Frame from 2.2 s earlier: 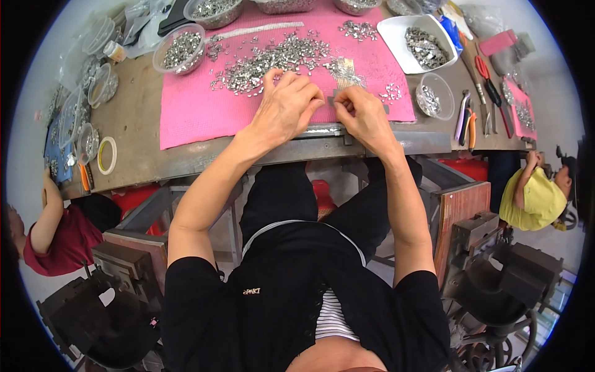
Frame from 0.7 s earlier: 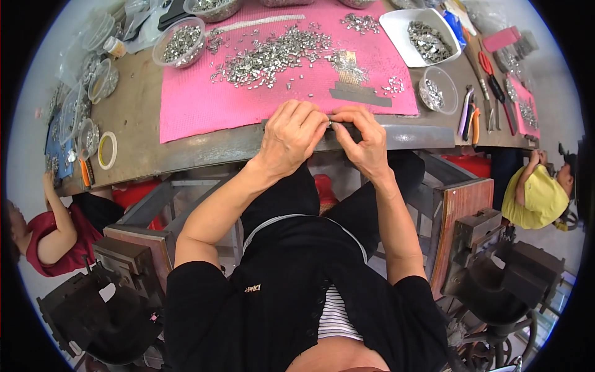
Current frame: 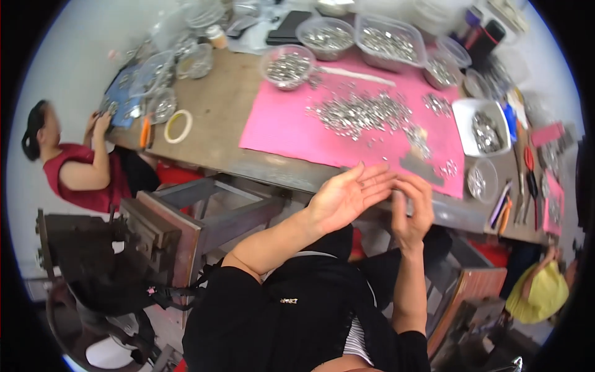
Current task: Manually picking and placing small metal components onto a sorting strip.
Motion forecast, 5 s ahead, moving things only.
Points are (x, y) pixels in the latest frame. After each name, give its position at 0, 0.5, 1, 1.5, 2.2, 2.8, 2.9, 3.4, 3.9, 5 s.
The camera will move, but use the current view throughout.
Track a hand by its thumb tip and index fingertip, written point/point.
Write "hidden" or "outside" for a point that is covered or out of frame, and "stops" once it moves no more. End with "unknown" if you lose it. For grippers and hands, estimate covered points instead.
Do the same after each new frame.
left hand: (353, 157)/(380, 160) (329, 150)/(355, 150) (326, 152)/(364, 158) (157, 55)/(179, 45) (358, 127)/(363, 116) (385, 117)/(385, 113) (385, 116)/(384, 113) (366, 143)/(365, 138) stops
right hand: (393, 190)/(396, 182) (390, 182)/(393, 176) (362, 182)/(365, 175) (408, 176)/(407, 174) (409, 160)/(410, 156) (399, 112)/(402, 111) (400, 119)/(403, 119) (395, 156)/(397, 151) (392, 156)/(396, 154) (402, 180)/(401, 174)

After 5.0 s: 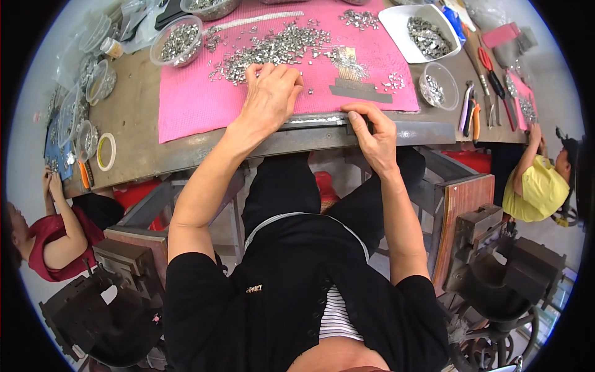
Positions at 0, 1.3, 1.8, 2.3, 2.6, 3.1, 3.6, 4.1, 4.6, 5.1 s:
left hand: (301, 88)/(298, 84) (317, 126)/(319, 119) (350, 84)/(354, 77) (350, 81)/(354, 77) (326, 87)/(328, 78) (320, 118)/(320, 112) (319, 118)/(319, 112) (320, 125)/(322, 113) stops
right hand: (349, 115)/(345, 109) (362, 118)/(355, 111) (371, 89)/(368, 75) (381, 87)/(377, 78) (371, 80)/(368, 72) (363, 91)/(364, 87) (341, 118)/(343, 114) (337, 117)/(340, 113) (336, 122)/(335, 115) (366, 87)/(362, 79)

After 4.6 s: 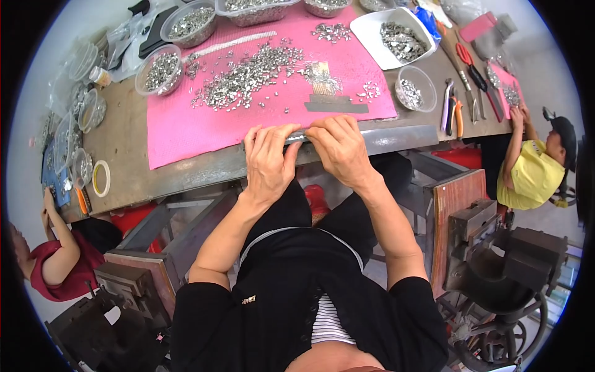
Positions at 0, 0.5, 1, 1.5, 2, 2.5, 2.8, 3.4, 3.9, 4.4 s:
left hand: (296, 144)/(295, 126) (298, 144)/(297, 126) (298, 145)/(297, 125) (299, 144)/(297, 123) (299, 144)/(297, 122) (299, 146)/(297, 124) (242, 95)/(246, 75) (231, 64)/(232, 60) (232, 64)/(231, 62) (226, 65)/(224, 65)
right hand: (314, 137)/(312, 131) (343, 99)/(339, 92) (342, 99)/(338, 95) (331, 102)/(331, 99) (316, 132)/(317, 128) (316, 146)/(313, 134) (324, 107)/(319, 100) (310, 52)/(311, 50) (311, 51)/(311, 49) (339, 39)/(341, 37)

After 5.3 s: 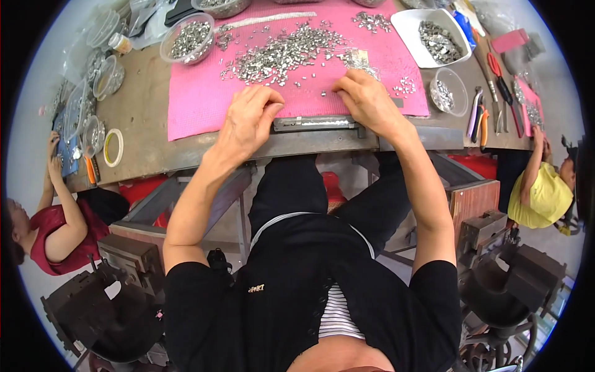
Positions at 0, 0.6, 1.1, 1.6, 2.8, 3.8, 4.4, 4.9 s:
left hand: (277, 107)/(277, 104) (300, 123)/(300, 118) (302, 130)/(301, 114) (263, 84)/(264, 78) (255, 86)/(252, 81) (255, 88)/(253, 83) (264, 102)/(263, 96) (260, 106)/(258, 101)
right hand: (342, 91)/(338, 87) (354, 98)/(356, 95) (353, 118)/(355, 115) (348, 109)/(347, 104) (310, 101)/(311, 97) (317, 122)/(318, 116) (271, 77)/(266, 72) (269, 78)/(267, 73)

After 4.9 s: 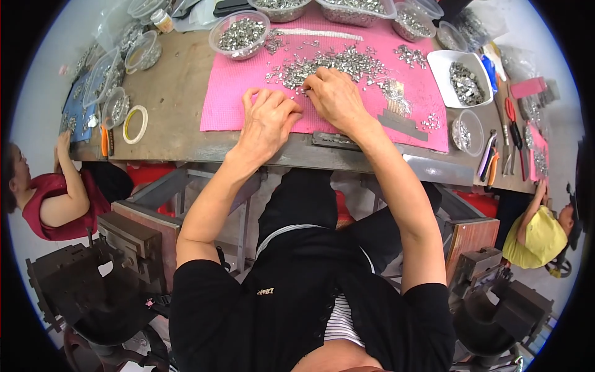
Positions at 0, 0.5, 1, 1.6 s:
small silver metal link: (301, 113) (301, 111) (344, 135) (351, 141)
left hand: (297, 116)/(297, 110) (294, 113)/(294, 110) (336, 133)/(337, 128) (343, 143)/(346, 137)
right hand: (309, 91)/(309, 86) (310, 95)/(310, 90) (371, 111)/(374, 108) (380, 119)/(379, 112)

